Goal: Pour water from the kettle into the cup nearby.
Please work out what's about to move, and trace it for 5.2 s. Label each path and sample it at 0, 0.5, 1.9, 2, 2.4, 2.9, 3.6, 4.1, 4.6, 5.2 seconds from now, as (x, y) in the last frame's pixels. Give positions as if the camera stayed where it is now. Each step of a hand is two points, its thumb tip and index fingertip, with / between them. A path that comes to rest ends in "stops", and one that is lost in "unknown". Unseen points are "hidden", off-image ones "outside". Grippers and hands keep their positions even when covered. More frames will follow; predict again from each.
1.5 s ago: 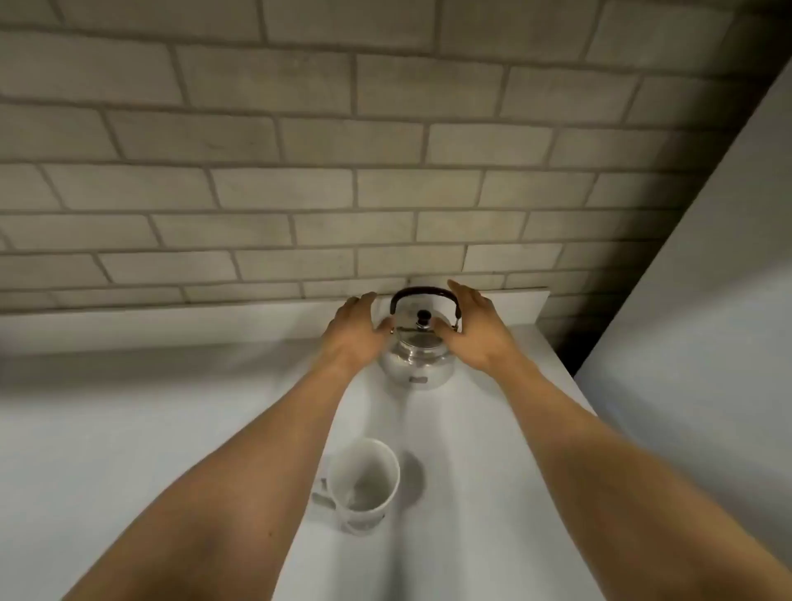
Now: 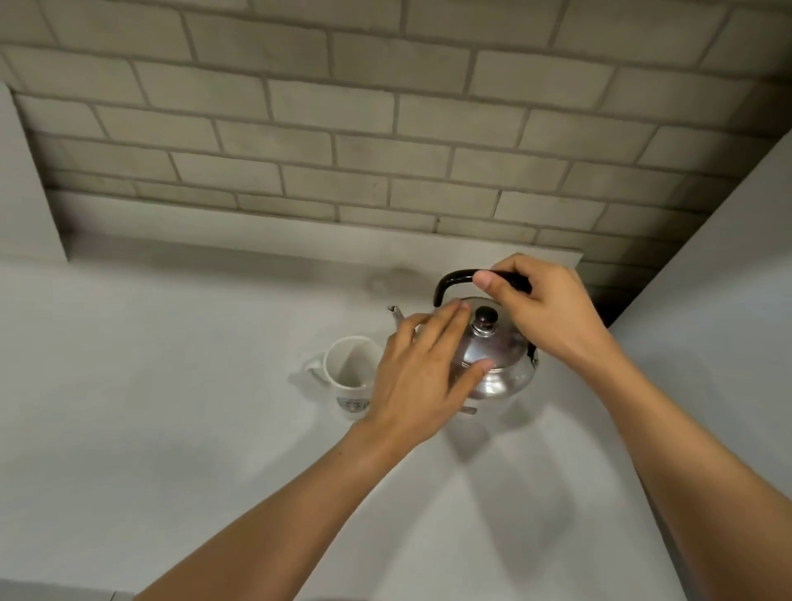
silver kettle with black handle: (485, 347) (479, 385) (494, 350) (496, 348) (498, 340) (499, 333) (497, 325) (493, 324) (488, 323) (479, 357)
left hand: (487, 357)/(459, 306) (487, 403)/(453, 337) (496, 350)/(467, 309) (497, 348)/(468, 307) (497, 341)/(466, 303) (496, 335)/(460, 294) (492, 327)/(454, 289) (488, 327)/(450, 289) (481, 326)/(444, 290) (497, 370)/(460, 312)
right hand: (480, 272)/(484, 283) (454, 303)/(463, 307) (383, 294)/(403, 280) (383, 292)/(402, 282) (377, 291)/(398, 278) (376, 287)/(395, 271) (367, 285)/(389, 269) (363, 290)/(384, 270) (359, 290)/(382, 271) (420, 284)/(432, 277)

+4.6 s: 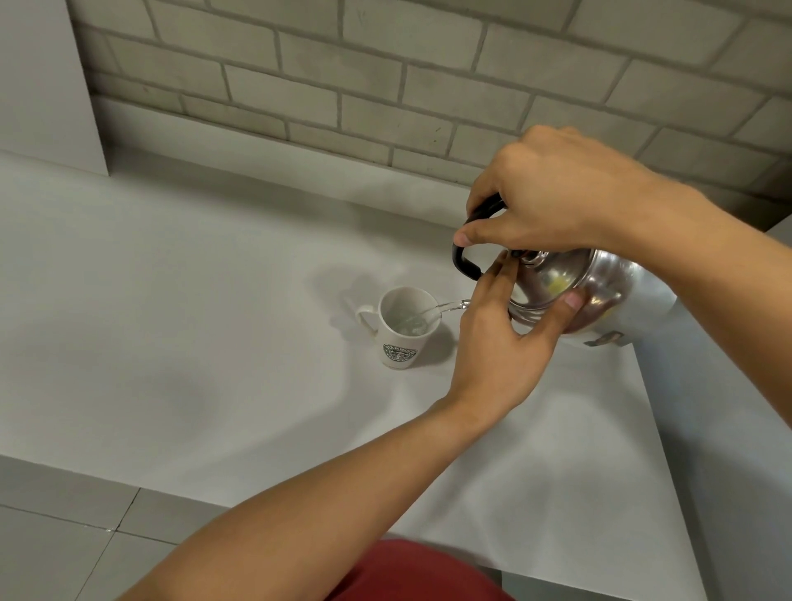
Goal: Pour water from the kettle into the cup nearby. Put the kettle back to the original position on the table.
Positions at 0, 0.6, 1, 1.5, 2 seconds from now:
silver kettle with black handle: (579, 285) (560, 319) (568, 338) (542, 274) (492, 238)
left hand: (568, 288)/(526, 247) (576, 335)/(538, 272) (529, 285)/(518, 259) (511, 209)/(513, 201) (476, 192)/(479, 189)
right hand: (447, 234)/(468, 217) (516, 234)/(522, 230) (578, 257)/(577, 251) (609, 239)/(596, 221) (540, 217)/(529, 214)

